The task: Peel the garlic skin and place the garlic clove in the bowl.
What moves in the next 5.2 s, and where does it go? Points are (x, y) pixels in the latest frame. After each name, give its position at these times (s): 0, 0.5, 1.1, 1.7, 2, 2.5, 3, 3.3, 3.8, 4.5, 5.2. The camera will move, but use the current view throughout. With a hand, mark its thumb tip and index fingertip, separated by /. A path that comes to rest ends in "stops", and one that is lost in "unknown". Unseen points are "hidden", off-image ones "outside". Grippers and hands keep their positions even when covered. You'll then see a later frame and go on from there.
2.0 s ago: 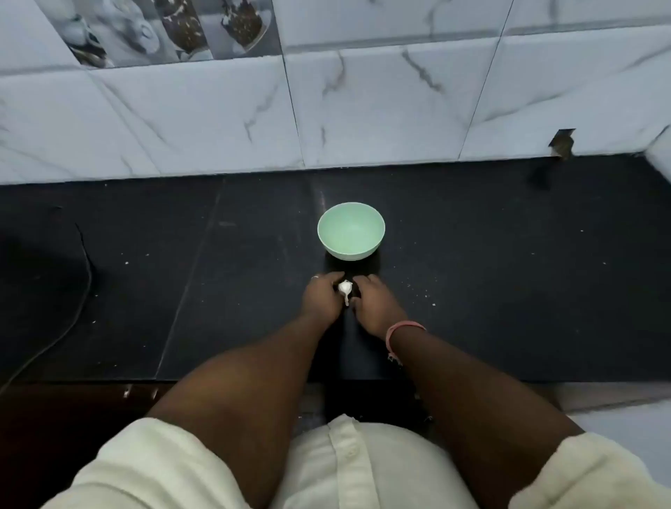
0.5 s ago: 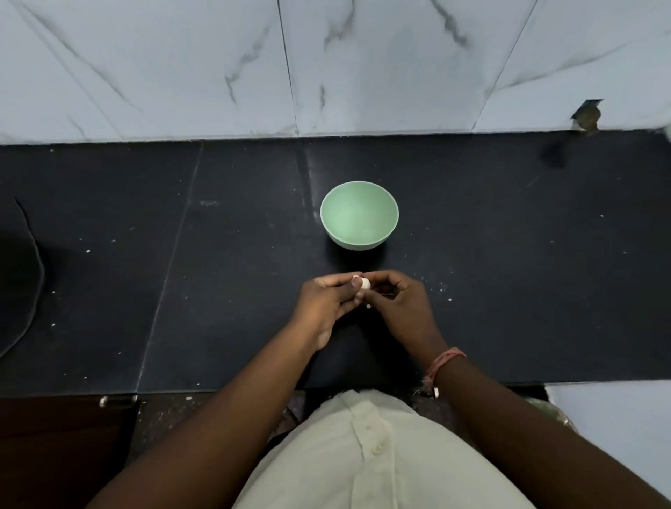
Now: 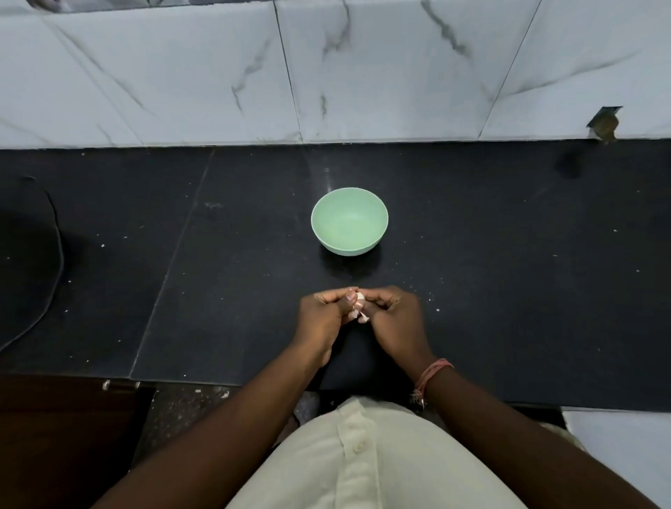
white garlic bulb: (360, 302) (354, 303) (352, 303) (340, 300) (341, 301) (344, 298) (348, 290) (346, 291) (356, 291) (343, 290) (354, 291)
left hand: (355, 297)/(360, 293) (346, 301)/(356, 298) (354, 312)/(355, 296) (339, 302)/(341, 296) (337, 298)/(342, 295) (341, 293)/(344, 287) (344, 291)/(347, 284) (343, 292)/(346, 285) (362, 296)/(365, 287) (350, 288)/(358, 285) (350, 286)/(359, 286)
right hand: (360, 302)/(356, 293) (348, 315)/(352, 300) (361, 297)/(362, 300) (340, 305)/(341, 292) (345, 300)/(344, 290) (343, 296)/(341, 285) (355, 282)/(345, 278) (352, 283)/(342, 279) (364, 290)/(349, 277) (352, 286)/(342, 285) (361, 295)/(345, 282)

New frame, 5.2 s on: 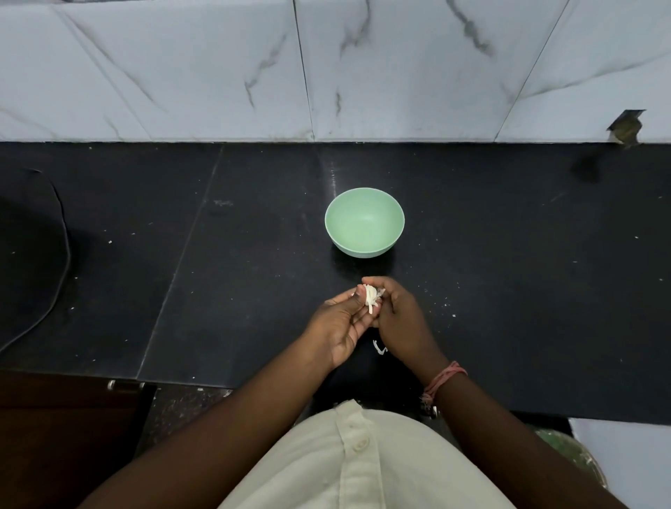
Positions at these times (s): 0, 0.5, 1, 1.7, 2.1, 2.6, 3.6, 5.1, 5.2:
small garlic clove: hidden hidden hidden hidden hidden hidden (390, 291) (428, 283) (428, 283)
left hand: (366, 290)/(375, 290) (363, 296)/(370, 292) (366, 293)/(376, 291) (363, 284)/(372, 281) (372, 286)/(375, 283) (368, 294)/(373, 292) (370, 293)/(377, 289) (370, 306)/(377, 300) (370, 306)/(376, 301)
right hand: (377, 299)/(360, 285) (369, 297)/(361, 291) (370, 292)/(366, 292) (378, 280)/(366, 275) (374, 286)/(370, 274) (376, 293)/(374, 291) (392, 289)/(388, 285) (380, 302)/(373, 295) (381, 302)/(371, 295)

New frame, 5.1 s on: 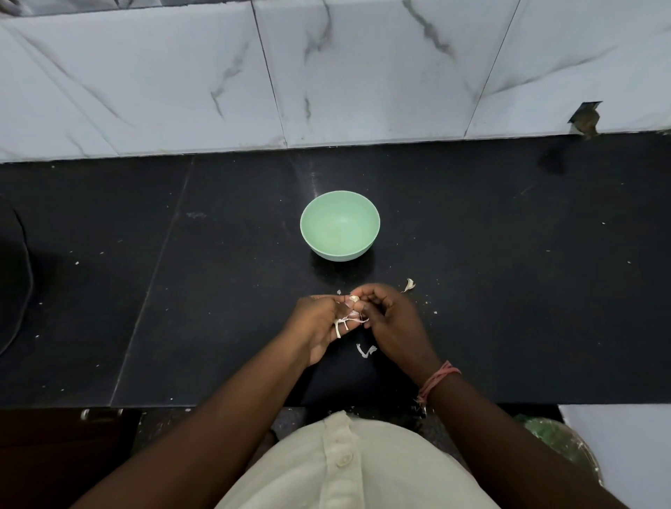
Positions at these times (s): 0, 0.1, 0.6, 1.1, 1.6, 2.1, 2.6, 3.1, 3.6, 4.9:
white garlic bulb: (347, 311) (347, 311) (356, 306) (356, 314) (352, 304) (347, 295) (345, 300) (345, 301) (346, 303) (357, 308)
left hand: (351, 310)/(357, 303) (350, 309)/(356, 304) (361, 304)/(365, 301) (370, 299)/(370, 301) (347, 313)/(364, 296) (344, 300)/(347, 286) (348, 305)/(347, 291) (344, 298)/(345, 293) (352, 296)/(350, 297) (372, 296)/(375, 289)
right hand: (360, 305)/(352, 298) (361, 305)/(350, 298) (381, 290)/(379, 288) (398, 289)/(394, 292) (389, 287)/(390, 272) (348, 300)/(350, 292) (350, 303)/(347, 300) (359, 291)/(348, 298) (360, 288)/(354, 305) (369, 291)/(363, 287)

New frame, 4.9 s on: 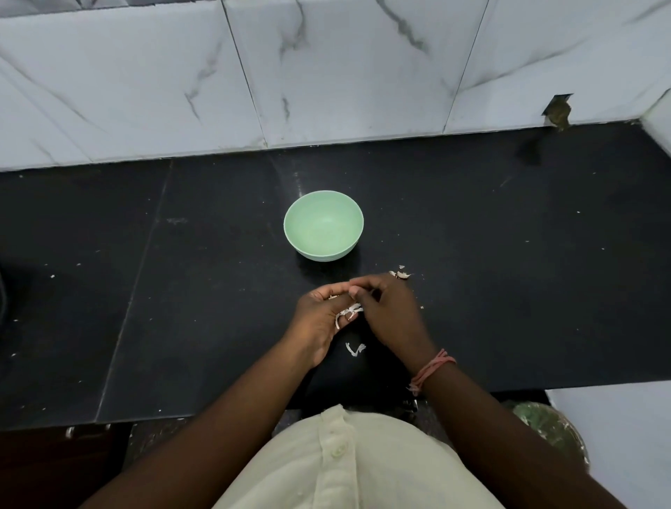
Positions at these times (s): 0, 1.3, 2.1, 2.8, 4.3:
white garlic bulb: (344, 307) (317, 293) (322, 294) (328, 291) (324, 308)
left hand: (358, 295)/(361, 287) (316, 294)/(322, 278) (316, 295)/(318, 285) (322, 298)/(322, 279) (332, 298)/(332, 296)
right hand: (355, 290)/(349, 286) (320, 304)/(321, 289) (335, 295)/(332, 282) (324, 298)/(333, 289) (336, 303)/(333, 301)

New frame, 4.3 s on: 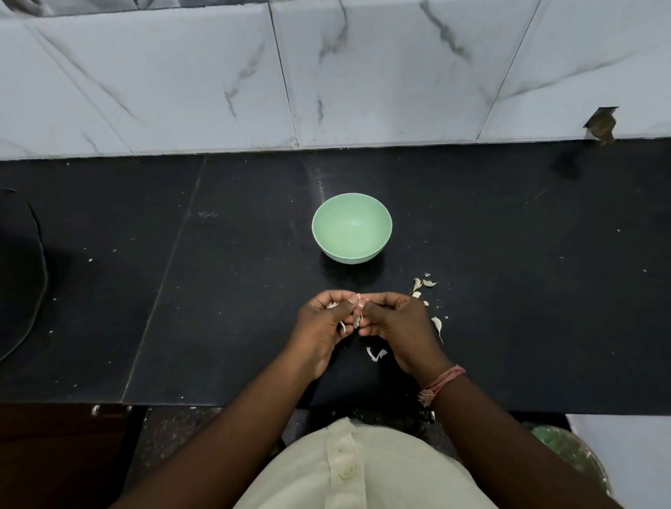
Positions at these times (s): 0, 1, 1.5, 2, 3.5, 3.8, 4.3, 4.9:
white garlic bulb: (349, 311) (350, 311) (357, 301) (349, 300) (349, 305) (347, 300) (348, 300) (358, 300)
garlic clove with thin tail: hidden (367, 294) (402, 296) (436, 298) stops
right hand: (360, 306)/(357, 304) (374, 297)/(367, 294) (376, 297)/(379, 285) (355, 305)/(351, 297) (369, 297)/(361, 297) (388, 287)/(382, 280) (367, 298)/(364, 298) (430, 292)/(420, 279)

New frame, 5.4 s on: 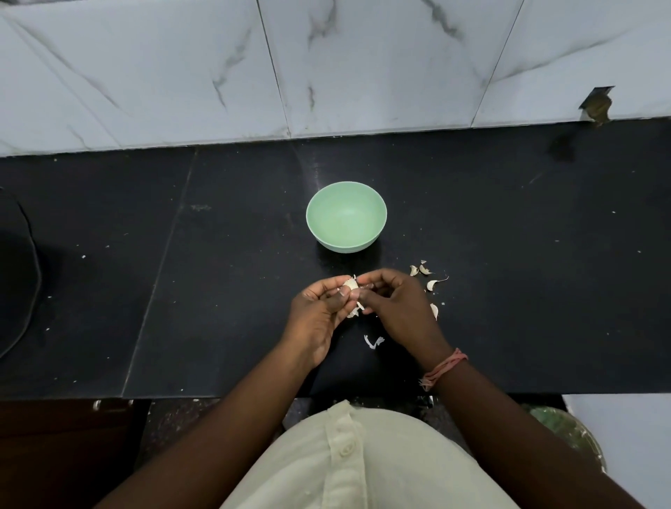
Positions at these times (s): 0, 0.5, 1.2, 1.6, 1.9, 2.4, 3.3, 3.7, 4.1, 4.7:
white garlic bulb: (351, 287) (349, 285) (349, 285) (352, 286) (353, 285) (352, 286) (351, 296) (351, 293) (349, 285) (367, 282)
right hand: (354, 293)/(357, 287) (355, 286)/(349, 281) (353, 285)/(347, 283) (355, 279)/(346, 281) (369, 272)/(356, 280) (417, 278)/(415, 278) (354, 293)/(353, 293) (356, 292)/(348, 289) (355, 282)/(346, 293) (368, 279)/(366, 279)

